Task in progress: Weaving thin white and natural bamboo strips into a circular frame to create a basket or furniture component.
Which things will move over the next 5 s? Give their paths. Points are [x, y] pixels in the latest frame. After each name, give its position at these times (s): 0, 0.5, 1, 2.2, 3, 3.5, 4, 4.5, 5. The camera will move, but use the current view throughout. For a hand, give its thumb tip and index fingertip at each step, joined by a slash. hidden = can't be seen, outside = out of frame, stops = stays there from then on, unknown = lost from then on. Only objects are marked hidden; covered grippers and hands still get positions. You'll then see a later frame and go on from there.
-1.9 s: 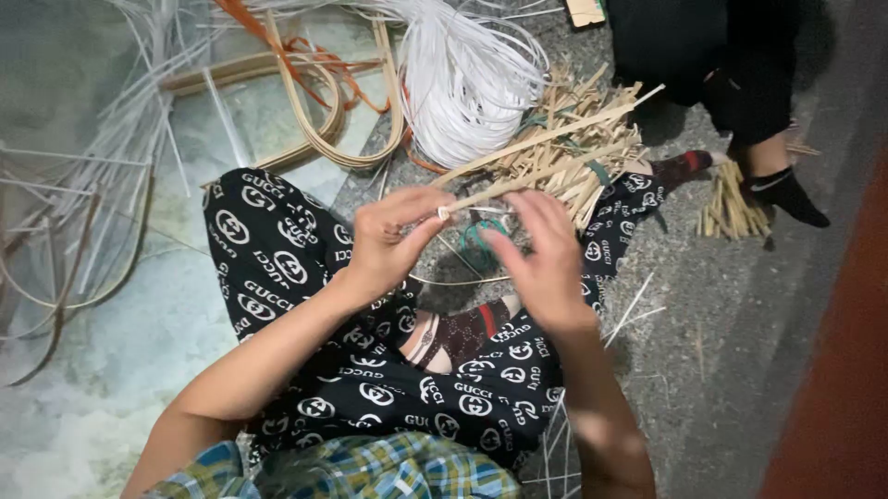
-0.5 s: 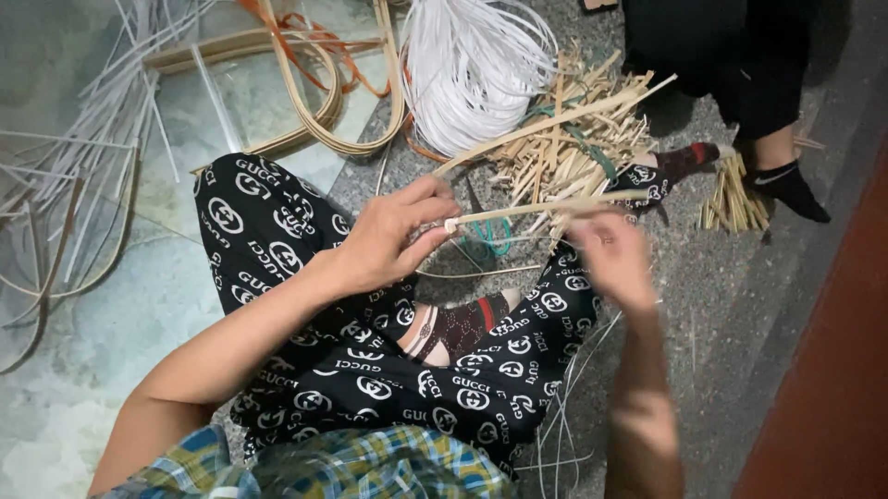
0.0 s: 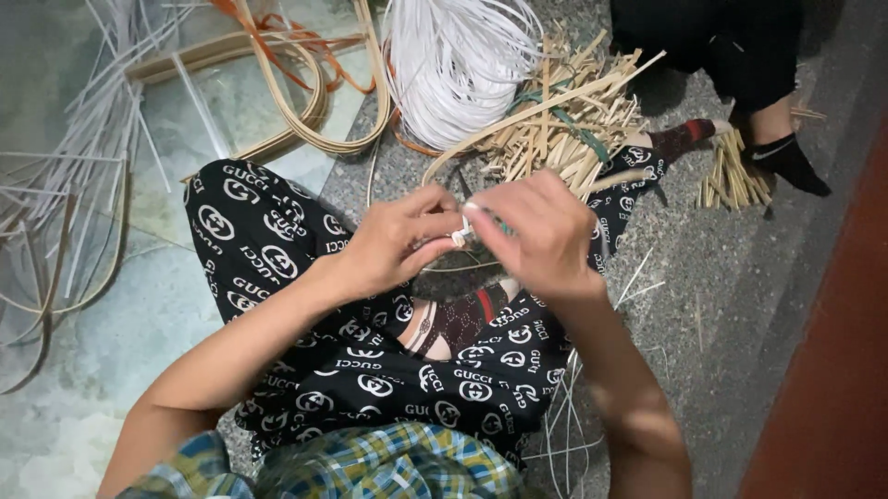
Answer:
bent bamboo strip frame: [451, 208] [452, 209] [459, 203] [463, 184] [455, 250] [469, 251] [459, 261] [477, 256] [495, 249]
thin white binding strip: [466, 226] [528, 180] [465, 230] [468, 210] [493, 256] [548, 223] [540, 227] [532, 258] [540, 272]
left hand: [453, 248]/[461, 226] [436, 227]/[442, 205] [441, 229]/[451, 209] [442, 207]/[444, 186] [450, 286]/[466, 275] [462, 290]/[484, 277] [455, 294]/[474, 282] [449, 289]/[482, 279] [468, 279]/[495, 281]
right hand: [474, 208]/[481, 200] [616, 153]/[613, 147] [470, 235]/[471, 229] [485, 233]/[464, 230] [517, 231]/[522, 250] [612, 147]/[597, 157] [590, 155]/[577, 164] [564, 208]/[556, 217] [561, 227]/[558, 230]

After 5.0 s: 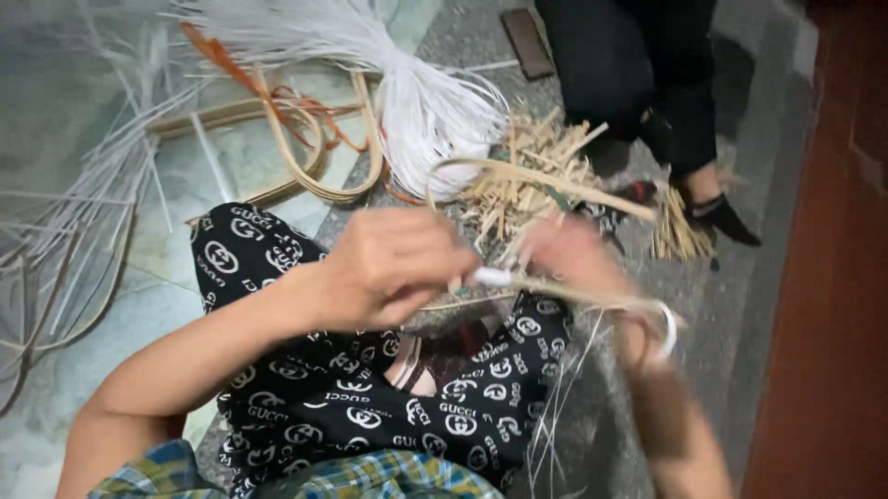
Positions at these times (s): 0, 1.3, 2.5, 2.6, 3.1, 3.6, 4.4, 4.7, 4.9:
bent bamboo strip frame: [465, 243] [393, 135] [435, 216] [433, 206] [427, 203] [381, 191] [321, 195] [320, 186] [337, 197]
thin white binding strip: [511, 274] [475, 240] [517, 214] [481, 224] [470, 238] [525, 245] [396, 215] [389, 280] [394, 290]
left hand: [443, 273]/[466, 270] [341, 186]/[348, 153] [444, 273]/[452, 260] [430, 253]/[446, 234] [419, 258]/[444, 233] [440, 253]/[459, 229] [363, 260]/[372, 244] [342, 225]/[361, 197] [351, 230]/[367, 204]
right hand: [530, 241]/[527, 244] [606, 314]/[584, 318] [581, 141]/[566, 140] [515, 203]/[527, 218] [492, 247]/[487, 249] [486, 268]/[483, 262] [433, 183]/[427, 196] [424, 352]/[418, 373] [415, 374]/[402, 378]

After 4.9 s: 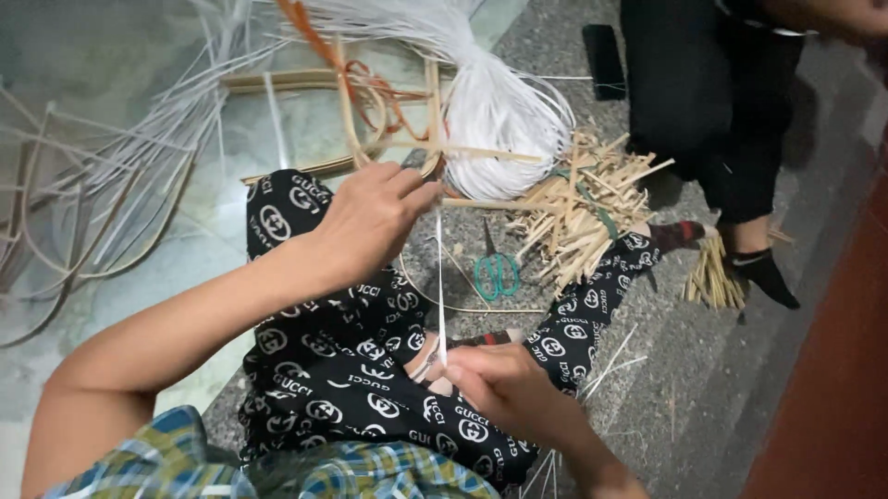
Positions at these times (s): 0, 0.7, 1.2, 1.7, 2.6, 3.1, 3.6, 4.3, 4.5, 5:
bent bamboo strip frame: [402, 177] [420, 220] [440, 239] [446, 250] [435, 237] [434, 241] [447, 261] [458, 291] [447, 275] [450, 280]
thin white binding strip: [441, 284] [444, 272] [458, 277] [454, 319] [446, 308] [447, 320] [460, 320] [506, 263] [458, 318] [509, 247]
left hand: [408, 214]/[431, 191] [420, 239]/[435, 220] [432, 256]/[451, 233] [433, 275]/[460, 254] [430, 276]/[450, 254] [429, 272]/[456, 249] [432, 285]/[460, 262] [453, 306]/[467, 285] [439, 291]/[461, 267] [442, 305]/[450, 288]
right hand: [449, 374]/[433, 375] [460, 293]/[453, 306] [464, 309]/[449, 302] [458, 376]/[449, 391] [452, 346]/[451, 356] [449, 380]/[446, 387] [462, 365]/[457, 375] [534, 237]/[524, 244] [451, 365]/[448, 377] [560, 212]/[545, 218]

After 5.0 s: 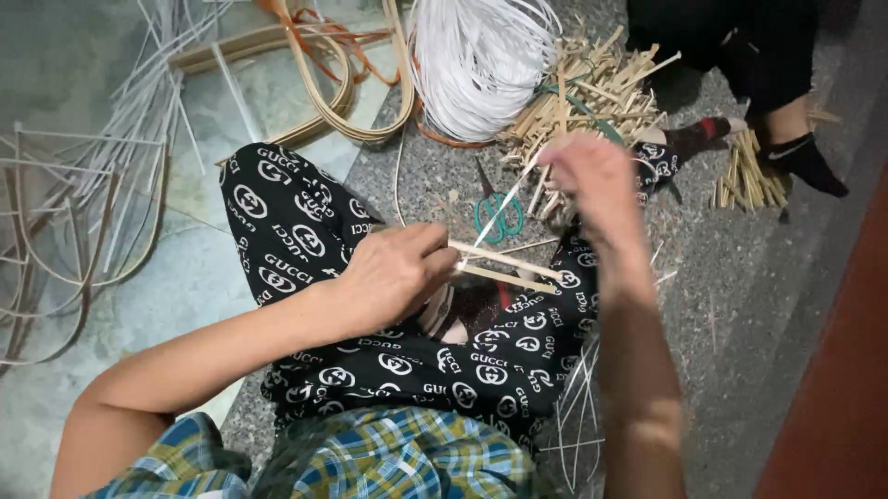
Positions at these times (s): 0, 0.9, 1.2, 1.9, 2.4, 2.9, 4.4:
bent bamboo strip frame: [444, 249] [409, 158] [392, 157] [380, 153] [385, 153] [382, 162] [381, 184]
thin white binding strip: [504, 205] [482, 268] [446, 243] [454, 186] [458, 179] [452, 191] [424, 246]
left hand: [439, 277]/[445, 258] [452, 218]/[460, 206] [425, 233]/[437, 209] [425, 230]/[421, 216] [434, 229]/[426, 214] [430, 236]/[422, 223] [402, 246]/[413, 223]
right hand: [557, 156]/[541, 166] [511, 262]/[511, 227] [456, 254]/[447, 252] [499, 133]/[485, 153] [495, 125]/[484, 141] [478, 161]/[470, 173] [439, 288]/[432, 283]

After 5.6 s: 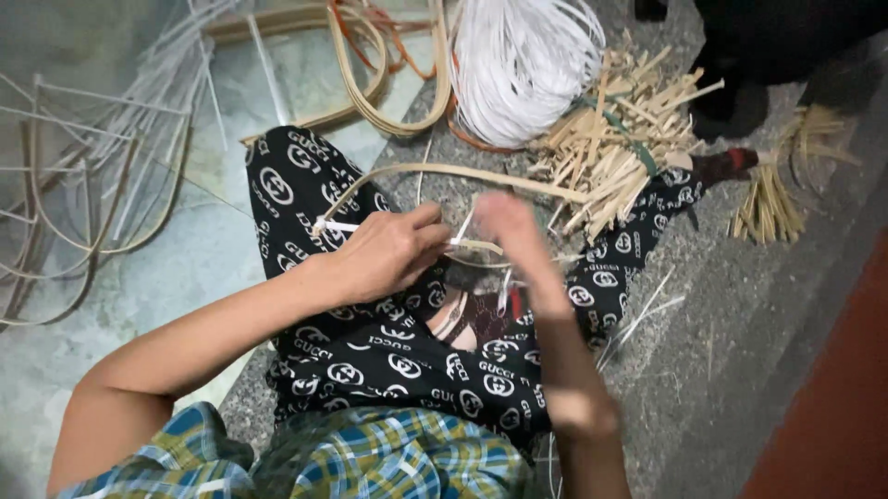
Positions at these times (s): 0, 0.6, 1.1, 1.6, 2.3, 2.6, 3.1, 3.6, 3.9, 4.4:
bent bamboo strip frame: [416, 177] [419, 191] [417, 170] [403, 169] [406, 160] [409, 156] [392, 161] [408, 156] [399, 154] [393, 157]
thin white binding strip: [462, 227] [447, 284] [442, 287] [439, 281] [481, 230] [469, 209] [463, 225] [450, 248] [450, 261] [446, 267]
left hand: [441, 254]/[441, 241] [434, 253]/[443, 241] [423, 258]/[445, 237] [415, 258]/[435, 234] [436, 242]/[427, 234] [437, 260]/[441, 238] [421, 251]/[428, 233] [424, 255]/[441, 234] [428, 258]/[442, 228] [413, 255]/[426, 238]
right hand: [483, 209]/[475, 207] [452, 306]/[450, 320] [441, 324]/[437, 341] [438, 324]/[432, 340] [542, 231]/[532, 251] [510, 171]/[492, 175] [508, 219]/[503, 246] [446, 282]/[440, 247] [453, 285]/[437, 281] [458, 292]/[443, 304]

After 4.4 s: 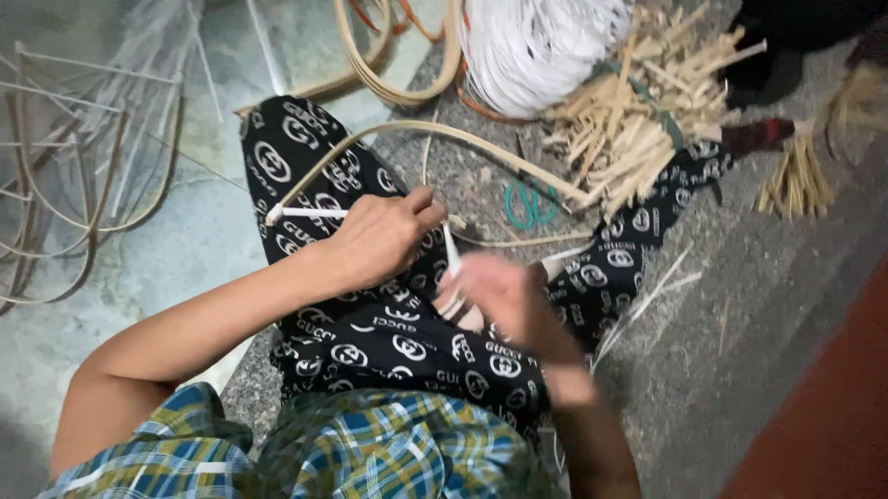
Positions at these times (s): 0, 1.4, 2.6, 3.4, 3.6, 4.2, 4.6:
bent bamboo strip frame: [395, 132] [382, 106] [384, 192] [299, 349] [270, 295] [243, 286] [242, 289]
thin white binding strip: [451, 249] [470, 268] [529, 273] [532, 316] [515, 325] [513, 320] [478, 308]
left hand: [417, 236]/[431, 219] [449, 233]/[455, 238] [527, 180]/[533, 168] [465, 192]/[488, 184] [469, 240]/[494, 232] [464, 292]/[472, 291] [488, 336]/[478, 298]
right hand: [463, 277]/[448, 288] [481, 252]/[473, 236] [516, 241]/[514, 233] [514, 279]/[512, 269] [495, 286]/[498, 277] [494, 284]/[497, 275] [497, 269]/[486, 261]

